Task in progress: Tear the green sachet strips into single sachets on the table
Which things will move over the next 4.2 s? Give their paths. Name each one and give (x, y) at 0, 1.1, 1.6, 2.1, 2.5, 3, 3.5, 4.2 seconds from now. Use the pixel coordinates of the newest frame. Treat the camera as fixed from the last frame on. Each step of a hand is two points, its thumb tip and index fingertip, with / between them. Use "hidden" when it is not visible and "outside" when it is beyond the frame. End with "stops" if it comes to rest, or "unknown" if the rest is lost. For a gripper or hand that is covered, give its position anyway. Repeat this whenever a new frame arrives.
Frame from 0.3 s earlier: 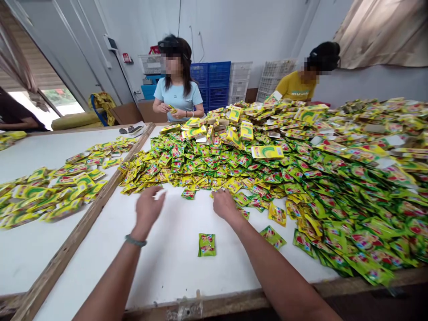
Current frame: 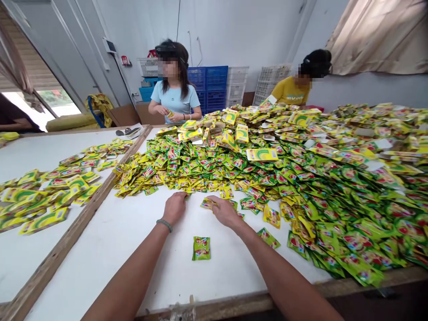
yellow carton: (262, 154) (262, 154) (224, 176) (182, 200) (198, 215) (196, 219) stops
yellow sachet: (208, 204) (210, 202) (219, 208) (219, 208) (216, 202) (211, 203) (207, 202) hidden
left hand: (185, 199)/(189, 196) (204, 210)/(199, 206) (198, 215)/(200, 209) (189, 203)/(189, 202) (203, 220)/(202, 213) (205, 219)/(204, 216) (205, 218)/(203, 215) (205, 221)/(204, 216)

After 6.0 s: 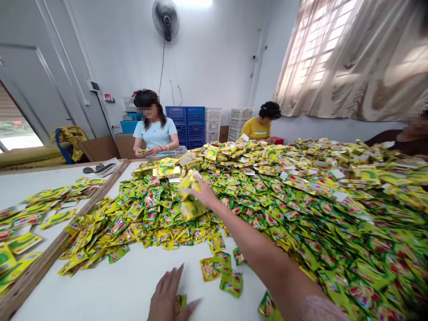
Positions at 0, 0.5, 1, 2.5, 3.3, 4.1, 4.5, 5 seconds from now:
yellow carton: (190, 189) (167, 245) (146, 301) outside outside outside outside outside
yellow carton: hidden (151, 258) (130, 293) stops
yellow sachet: (270, 272) (270, 272) (270, 272) (270, 272) (270, 272) (251, 280) (202, 294) (189, 308)
left hand: (187, 300)/(180, 268) (155, 282)/(161, 272) (155, 300)/(160, 297) outside/(185, 311) outside/(186, 313) outside/(188, 310) outside/(189, 315) outside/(191, 309)
right hand: (187, 192)/(193, 178) (157, 277)/(173, 227) outside (191, 299)/(199, 294) (187, 315)/(190, 319) (246, 285)/(240, 269) (206, 299)/(199, 280) (192, 303)/(194, 300)

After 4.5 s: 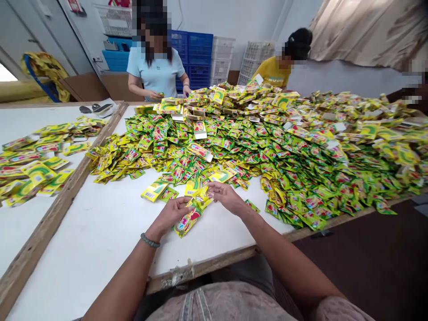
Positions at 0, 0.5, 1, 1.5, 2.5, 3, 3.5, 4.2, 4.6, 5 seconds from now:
yellow carton: (188, 219) (188, 220) (188, 218) (184, 219) (95, 217) (31, 215) stops
yellow carton: (193, 188) (193, 188) (193, 188) (193, 188) (193, 188) (187, 187) (182, 185) (176, 211) (167, 212) (170, 210)
yellow sachet: (204, 193) (195, 199) hidden hidden hidden hidden hidden hidden hidden hidden
right hand: (207, 195)/(202, 188) (198, 196)/(198, 197) (198, 197)/(201, 201) (193, 198)/(193, 199) (194, 198)/(188, 186) (209, 173)/(209, 171) (208, 174)/(209, 172) (184, 193)/(185, 189) (203, 204)/(192, 195) (200, 197)/(198, 196)

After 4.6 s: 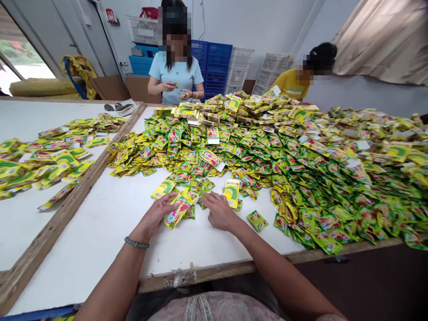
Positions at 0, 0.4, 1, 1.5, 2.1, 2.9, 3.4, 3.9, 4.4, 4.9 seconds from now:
yellow carton: (178, 210) (181, 210) (185, 220) (184, 220) (181, 220) (182, 217) hidden hidden hidden hidden
yellow carton: (231, 193) (231, 193) (231, 193) (231, 193) (231, 193) (231, 193) (232, 191) (210, 198) (205, 215) (205, 218)
green sachet: (204, 202) (212, 200) (201, 206) (197, 210) hidden hidden hidden hidden hidden hidden
left hand: (181, 204)/(180, 194) (183, 204)/(180, 194) (190, 214)/(192, 203) (191, 212)/(193, 204) (190, 211)/(191, 202) (188, 209)/(191, 200) unknown
right hand: (211, 208)/(202, 198) (209, 200)/(207, 199) (200, 204)/(198, 204) (195, 203)/(197, 196) (197, 206)/(196, 191) (185, 210)/(187, 187) (226, 203)/(228, 191) (200, 229)/(194, 229) (227, 198)/(226, 185) (226, 193)/(227, 192)

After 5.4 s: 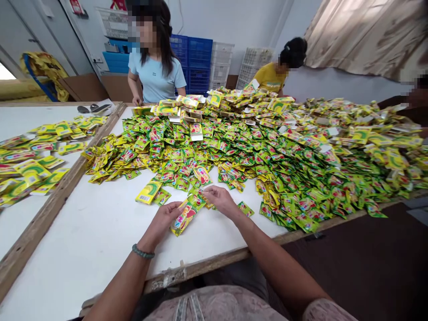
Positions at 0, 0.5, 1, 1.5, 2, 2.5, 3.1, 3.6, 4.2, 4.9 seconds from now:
yellow carton: (148, 192) (148, 192) (148, 192) (148, 192) (148, 192) (148, 192) (148, 192) (148, 192) (148, 192) (165, 193)
yellow carton: (184, 218) (183, 216) (185, 215) (180, 211) (175, 216) outside outside hidden hidden hidden
yellow carton: (203, 177) (211, 173) (203, 174) stops
green sachet: (172, 210) (172, 210) (172, 210) (172, 210) (172, 210) (172, 210) (172, 208) (190, 200) (189, 198) (187, 197)
yellow sachet: hidden (212, 197) (193, 202) hidden hidden hidden hidden hidden hidden hidden
yellow sachet: hidden hidden hidden hidden hidden hidden (207, 189) (205, 196) (200, 199) (199, 196)
left hand: (187, 207)/(190, 204) (187, 207)/(186, 201) (188, 208)/(189, 200) (183, 203)/(184, 195) (174, 202)/(173, 195) (151, 199)/(145, 196) (179, 205)/(174, 204) (196, 199)/(189, 196) (194, 192)/(187, 193) (161, 191)/(166, 185)
right hand: (202, 193)/(204, 195) (212, 194)/(215, 195) (194, 202)/(197, 203) (194, 197)/(192, 193) (185, 201)/(185, 192) (212, 198)/(202, 190) (205, 186)/(205, 182) (202, 196)/(201, 191) (197, 197)/(195, 190) (196, 195)/(194, 191)

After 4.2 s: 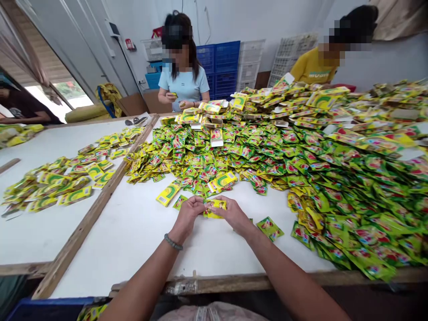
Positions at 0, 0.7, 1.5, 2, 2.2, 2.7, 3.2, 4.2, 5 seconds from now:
yellow carton: (169, 193) (182, 199) (205, 216) (200, 213) (199, 213) hidden hidden hidden hidden
green sachet: hidden hidden hidden hidden hidden (213, 205) (213, 205) (204, 199) (210, 199)
yellow sachet: hidden hidden hidden hidden hidden hidden hidden (231, 194) (223, 199)
left hand: (209, 201)/(203, 201) (177, 197)/(184, 191) (207, 217)/(209, 210) (206, 213)/(207, 205) (203, 211)/(204, 203) unknown
right hand: (213, 207)/(211, 199) (212, 204)/(211, 199) (216, 202)/(217, 195) (212, 202)/(211, 198) (208, 204)/(205, 196) (248, 179)/(248, 174) (254, 177)/(249, 174) (230, 196)/(233, 191) (220, 194)/(217, 193)

